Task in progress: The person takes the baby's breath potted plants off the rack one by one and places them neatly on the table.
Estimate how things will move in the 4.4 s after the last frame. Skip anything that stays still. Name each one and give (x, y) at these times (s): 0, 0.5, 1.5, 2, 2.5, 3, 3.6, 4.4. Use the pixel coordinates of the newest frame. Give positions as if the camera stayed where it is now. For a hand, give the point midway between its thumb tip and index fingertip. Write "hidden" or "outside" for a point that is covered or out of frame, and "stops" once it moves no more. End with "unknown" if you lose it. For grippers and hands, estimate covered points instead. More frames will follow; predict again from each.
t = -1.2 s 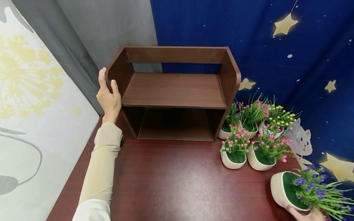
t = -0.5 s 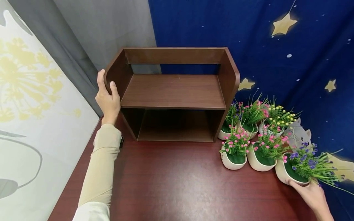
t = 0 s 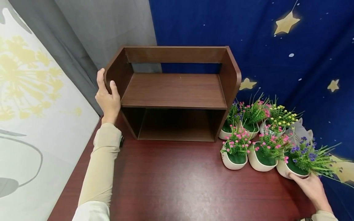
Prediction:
white pot with purple flowers: (298, 161) (295, 156) (295, 153) stops
right hand: (293, 171) (289, 166) (296, 161) (296, 166) (303, 177) (282, 180) (260, 174) (237, 165)

